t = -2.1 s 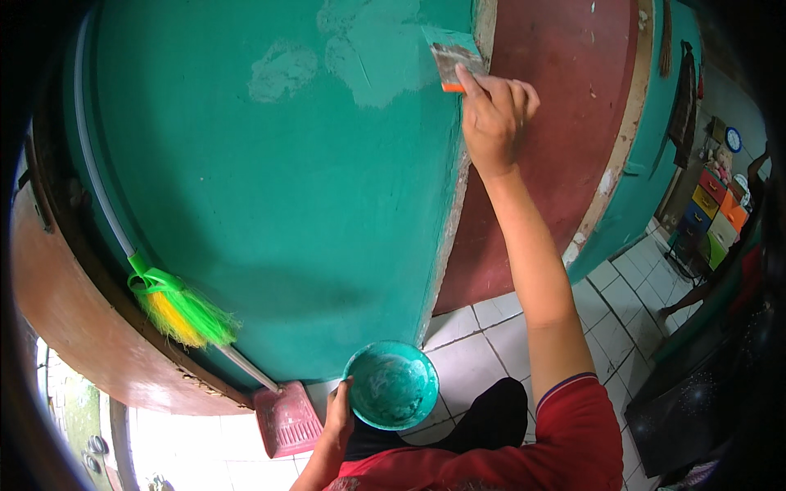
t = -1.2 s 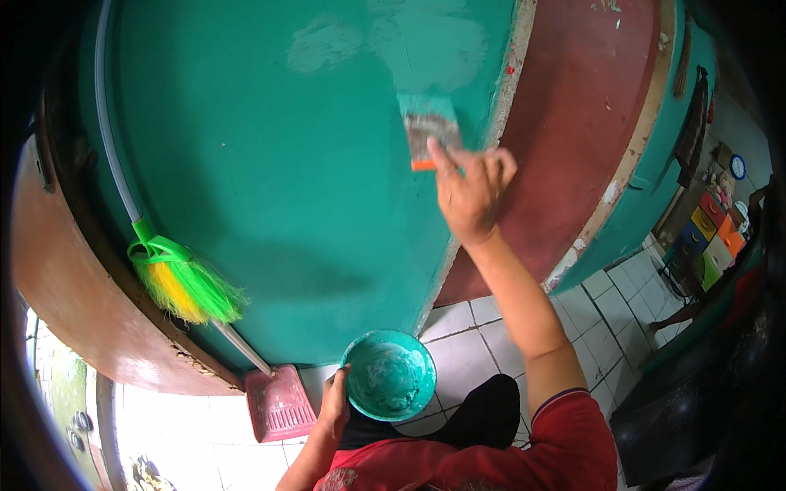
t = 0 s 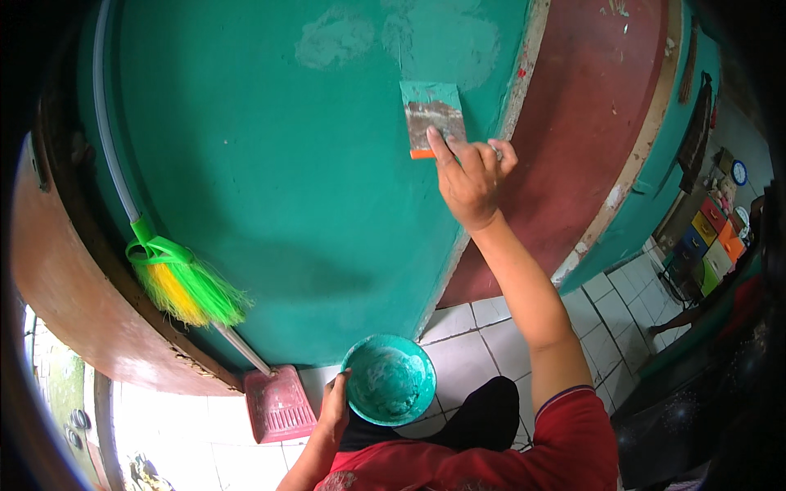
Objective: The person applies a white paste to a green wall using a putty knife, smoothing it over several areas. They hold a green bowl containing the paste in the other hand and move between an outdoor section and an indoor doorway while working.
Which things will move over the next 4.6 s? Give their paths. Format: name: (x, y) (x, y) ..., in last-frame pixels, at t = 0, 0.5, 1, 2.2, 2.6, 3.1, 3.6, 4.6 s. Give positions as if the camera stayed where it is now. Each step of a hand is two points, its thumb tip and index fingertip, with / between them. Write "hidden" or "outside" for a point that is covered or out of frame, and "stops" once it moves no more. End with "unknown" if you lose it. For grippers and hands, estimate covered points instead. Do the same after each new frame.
green plastic bowl: (389, 379) (390, 381) (392, 379) (395, 373) (379, 353) (383, 358) (391, 359) (392, 359)
putty knife with orange grip: (434, 118) (425, 102) (407, 77) (496, 75) (468, 225) (393, 351) (399, 337) (398, 348)
left hand: (344, 371)/(356, 371) (344, 371)/(355, 371) (347, 372)/(356, 371) (348, 364)/(358, 364) (327, 352)/(339, 345) (337, 350)/(353, 345) (339, 352)/(355, 350) (352, 350)/(361, 354)
right hand: (447, 145)/(432, 127) (444, 135)/(423, 118) (432, 114)/(411, 93) (502, 109)/(495, 86) (480, 236)/(482, 225) (407, 344)/(403, 341) (413, 337)/(409, 334) (403, 341)/(400, 332)

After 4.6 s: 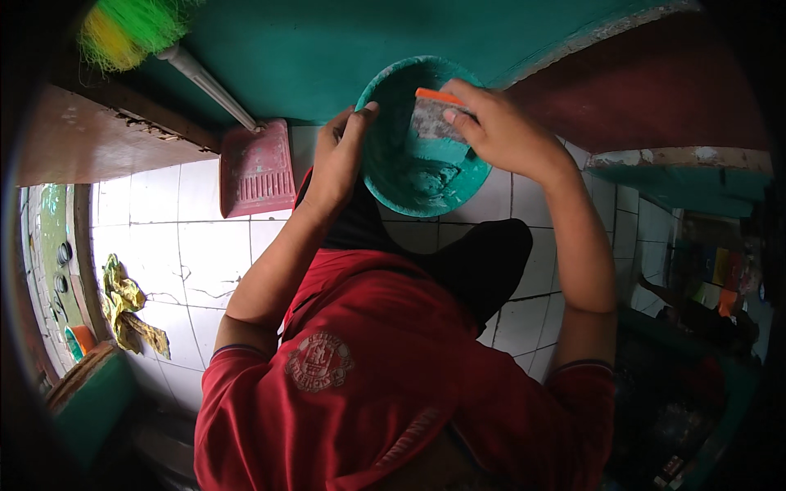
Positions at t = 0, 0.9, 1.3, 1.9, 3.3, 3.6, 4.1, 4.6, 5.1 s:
green plastic bowl: (424, 136) (420, 127) (423, 127) (423, 129) (385, 126) (381, 132) (379, 135) (384, 138) (382, 141)
putty knife with orange grip: (438, 124) (456, 120) (447, 123) (446, 142) hidden hidden hidden hidden hidden
left hand: (367, 104)/(379, 116) (377, 112)/(373, 101) (378, 111)/(376, 101) (380, 108)/(378, 98) (316, 110)/(338, 112) (309, 116)/(333, 115) (310, 118)/(332, 118) (318, 117)/(339, 120) (317, 119)/(336, 125)

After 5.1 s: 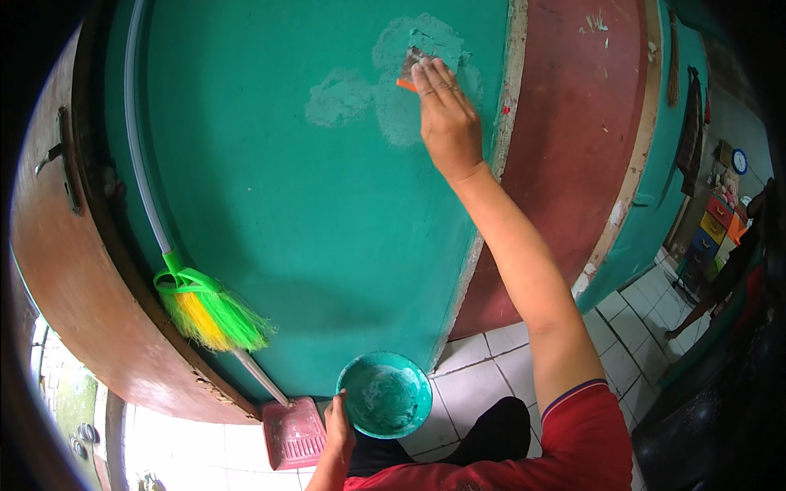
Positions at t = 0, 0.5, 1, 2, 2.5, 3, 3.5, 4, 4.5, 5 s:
putty knife with orange grip: (424, 64) (440, 50) (420, 101) (450, 104) (430, 81) (418, 76) (438, 79) (459, 71) (457, 125) (450, 64)
right hand: (428, 91)/(418, 67) (444, 80)/(434, 55) (433, 122)/(415, 100) (464, 124)/(446, 107) (448, 100)/(428, 84) (438, 98)/(415, 82) (451, 107)/(433, 89) (470, 102)/(455, 82) (471, 149)/(457, 132) (466, 88)/(449, 70)

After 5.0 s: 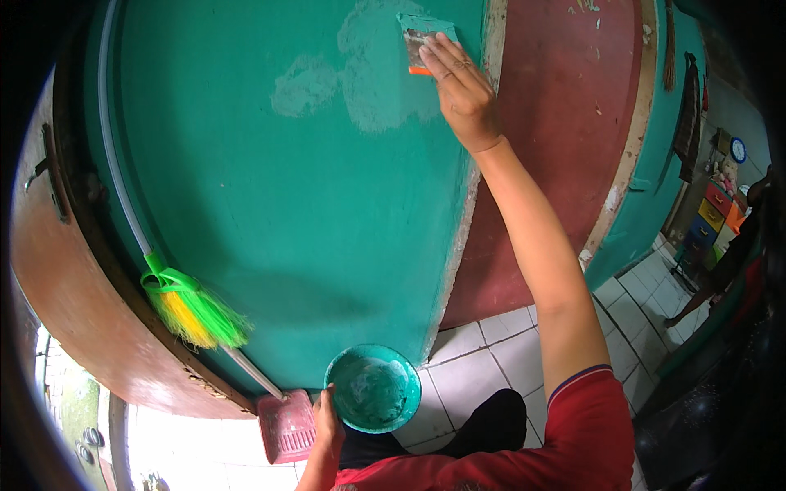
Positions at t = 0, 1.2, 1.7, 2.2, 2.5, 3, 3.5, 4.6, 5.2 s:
putty knife with orange grip: (425, 44) (444, 84) (413, 54) (412, 29) (384, 75) (431, 41) (432, 59) (377, 91) (435, 60)
right hand: (444, 69)/(423, 50) (457, 105)/(440, 87) (427, 80)/(407, 63) (424, 56)/(407, 36) (401, 101)/(378, 82) (445, 69)/(427, 47) (445, 84)/(427, 63) (396, 117)/(373, 99) (447, 88)/(428, 68)

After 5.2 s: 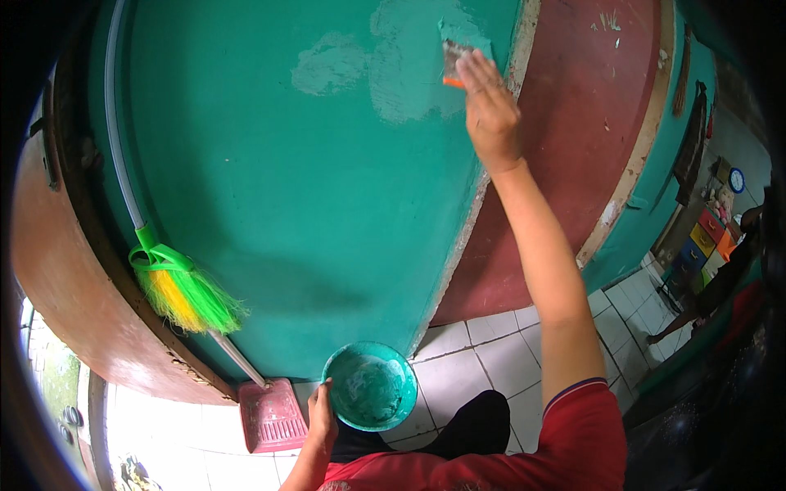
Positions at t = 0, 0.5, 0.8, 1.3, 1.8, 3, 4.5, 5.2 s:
green plastic bowl: (370, 387) (367, 386) (370, 387) (363, 387) (366, 385) (366, 386) (366, 393) (356, 412)
putty knife with orange grip: (463, 58) (427, 124) (407, 27) (408, 130) (461, 57) (471, 23) (454, 364) (444, 363)
left hand: (323, 381)/(336, 383) (323, 380)/(335, 381) (324, 381)/(336, 381) (319, 381)/(333, 384) (320, 380)/(332, 384) (322, 379)/(333, 382) (323, 393)/(333, 391) (301, 419)/(316, 418)
right hand: (470, 87)/(456, 64) (439, 148)/(422, 128) (423, 57)/(401, 35) (433, 152)/(412, 133) (480, 82)/(463, 63) (496, 49)/(479, 30) (468, 372)/(467, 364) (464, 358)/(455, 351)

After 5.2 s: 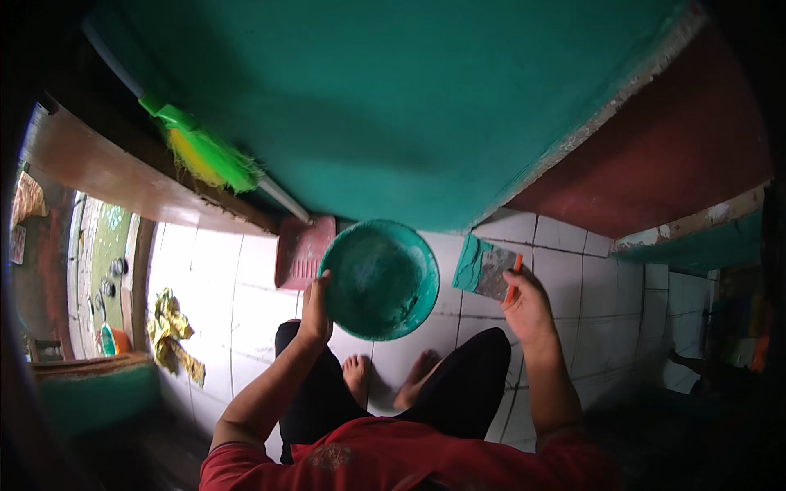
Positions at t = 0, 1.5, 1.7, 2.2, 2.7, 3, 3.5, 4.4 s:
green plastic bowl: (379, 280) outside outside outside outside outside outside outside
left hand: (320, 275)/(337, 275) outside outside unknown

